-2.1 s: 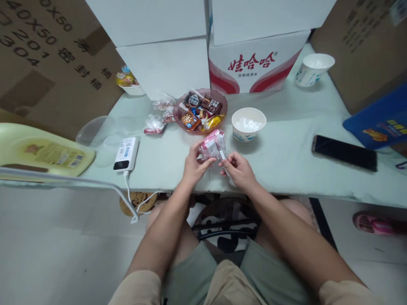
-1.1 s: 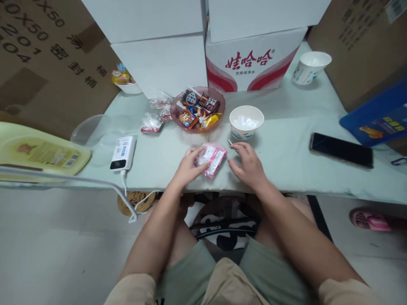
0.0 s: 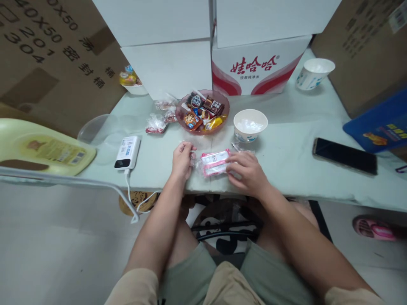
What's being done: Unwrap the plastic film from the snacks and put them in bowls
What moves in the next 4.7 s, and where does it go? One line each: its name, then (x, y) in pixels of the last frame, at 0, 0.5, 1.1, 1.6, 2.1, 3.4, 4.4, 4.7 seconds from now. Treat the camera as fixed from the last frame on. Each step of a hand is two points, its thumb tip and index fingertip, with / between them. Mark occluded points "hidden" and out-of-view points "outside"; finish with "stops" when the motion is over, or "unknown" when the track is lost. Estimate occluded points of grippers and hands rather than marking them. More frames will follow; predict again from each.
pink snack packet: (216, 163) (213, 167) (218, 174) (242, 169) hidden (204, 117) stops
clear plastic film: (201, 162) (202, 162) (204, 164) (208, 175) (224, 191) (213, 178) (223, 171) (222, 168)
left hand: (194, 141)/(191, 147) (201, 142)/(196, 148) (191, 139)/(187, 147) (185, 146)/(184, 150) (195, 150)/(195, 155) (180, 143)/(179, 148) (195, 156)/(192, 150) (189, 150)/(187, 149)
right hand: (228, 174)/(225, 175) (218, 171)/(212, 155) (220, 180)/(218, 165) (240, 175)/(240, 165) unknown

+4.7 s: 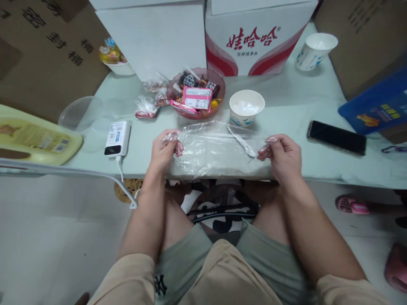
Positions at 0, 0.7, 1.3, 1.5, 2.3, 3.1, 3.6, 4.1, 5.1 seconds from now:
clear plastic film: (216, 151) (215, 150) (212, 158) (213, 158) (202, 160) (209, 166) (201, 163) (218, 158) (221, 158)
left hand: (181, 133)/(180, 133) (187, 136)/(187, 134) (189, 136)/(188, 135) (189, 136)/(188, 135) (175, 138)/(177, 138) (191, 154)/(186, 135) (202, 150)/(198, 129) (220, 178)/(220, 156) (216, 153)/(211, 146)
right hand: (267, 135)/(265, 141) (255, 143)/(255, 143) (244, 153)/(241, 143) (246, 145)/(243, 141) (237, 174)/(238, 180) (233, 170)/(238, 168) (224, 170)/(220, 155) (225, 163)/(228, 164) (230, 152)/(230, 148)

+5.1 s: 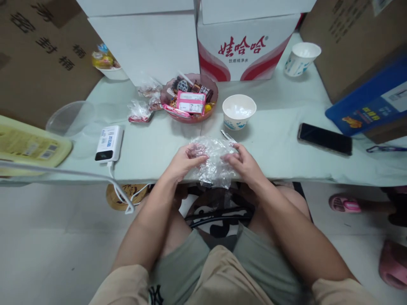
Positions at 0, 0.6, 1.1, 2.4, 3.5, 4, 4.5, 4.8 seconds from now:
clear plastic film: (215, 162) (215, 163) (229, 142) (232, 117) (238, 111) stops
red snack packet: (139, 114) (139, 114) (139, 114) (139, 114) (139, 114) (141, 111) (127, 116) (209, 152)
clear plastic film: (140, 110) (140, 110) (140, 110) (140, 110) (140, 110) (141, 109) (126, 113) (211, 151)
black smartphone: (325, 139) (325, 139) (325, 139) hidden (297, 123) (302, 118) stops
left hand: (210, 157)/(205, 150) (198, 155)/(201, 154) (207, 153)/(201, 143) (202, 150)/(203, 150) (202, 152)/(202, 154) (151, 113)/(141, 112) (127, 106)/(130, 118) (214, 152)/(199, 133)
right hand: (224, 156)/(224, 151) (239, 155)/(235, 156) (231, 154)/(235, 151) (218, 96)/(224, 101) (296, 134)/(293, 129) (228, 152)/(225, 149) (239, 149)/(237, 145) (233, 148)/(231, 148)

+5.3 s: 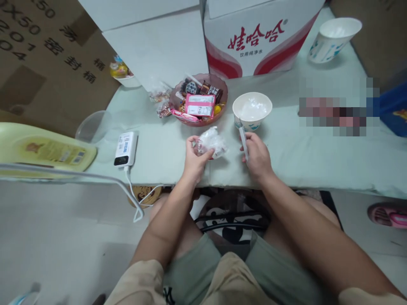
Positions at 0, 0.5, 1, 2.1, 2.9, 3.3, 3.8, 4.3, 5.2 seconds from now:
white utility knife: (244, 142) (223, 146) (236, 145) hidden hidden hidden (232, 158) stops
red snack packet: (211, 144) (212, 148) (218, 151) (217, 155) (224, 150) (233, 151) (216, 82) (211, 87) (211, 87)
clear plastic film: (212, 142) (216, 146) (222, 150) (223, 162) (212, 142) (188, 151) (180, 153) (198, 172) (214, 178)
left hand: (218, 151)/(200, 142) (221, 152)/(202, 145) (213, 153)/(203, 144) (218, 154)/(210, 154) (201, 147)/(199, 148) (169, 143)/(172, 152) (161, 139)/(160, 147) (175, 144)/(179, 152) (183, 136)/(190, 147)
right hand: (241, 142)/(239, 141) (225, 157)/(223, 150) (236, 155)/(233, 138) (233, 157)/(232, 158) (228, 145)/(227, 145) (233, 152)/(230, 141) (215, 75)/(223, 65) (209, 161)/(214, 150) (236, 149)/(241, 152)

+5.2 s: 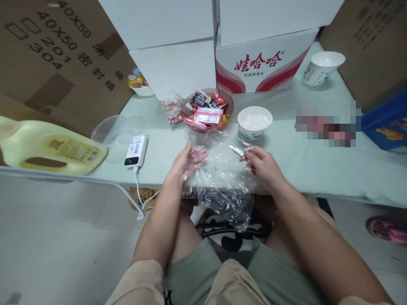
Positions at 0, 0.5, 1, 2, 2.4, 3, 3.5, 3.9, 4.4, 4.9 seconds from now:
clear plastic film: (221, 178) (216, 168) (219, 169) (220, 168) (222, 193) (220, 161) (218, 161) (227, 174) (221, 174) (223, 159)
left hand: (193, 141)/(197, 150) (182, 137)/(190, 148) (193, 156)/(190, 149) (193, 156)/(187, 145) (207, 168)/(210, 152) (192, 142)/(208, 144) (215, 158)/(212, 153) (216, 163)/(217, 156) (214, 164)/(211, 144) (216, 156)/(212, 152)
right hand: (241, 153)/(244, 156) (245, 154)/(257, 138) (257, 164)/(250, 150) (255, 156)/(259, 145) (223, 178)/(217, 162) (228, 159)/(227, 156) (236, 157)/(230, 157) (240, 165)/(232, 164) (230, 167)/(232, 151) (231, 158)/(233, 157)

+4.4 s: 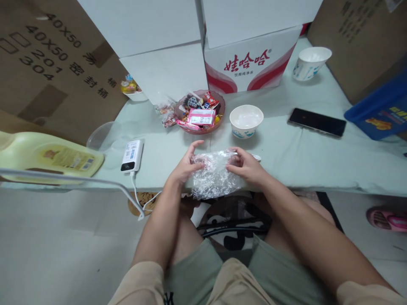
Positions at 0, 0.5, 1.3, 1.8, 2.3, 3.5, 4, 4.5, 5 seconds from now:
clear plastic film: (215, 174) (217, 159) (219, 157) (220, 156) (223, 162) hidden hidden (251, 116) (251, 116)
film-wrapped dark snack: (169, 120) (169, 120) (169, 120) (169, 120) (169, 120) (169, 120) (171, 121) (189, 148) (226, 151)
left hand: (208, 165)/(205, 145) (210, 157)/(206, 153) (209, 161)/(201, 147) (219, 165)/(211, 143) (211, 156)/(205, 143) (200, 148)/(201, 152) (206, 148)/(202, 153) unknown
right hand: (224, 166)/(226, 150) (225, 158)/(227, 156) (230, 159)/(236, 144) (224, 167)/(222, 165) (224, 164)/(231, 160) unknown

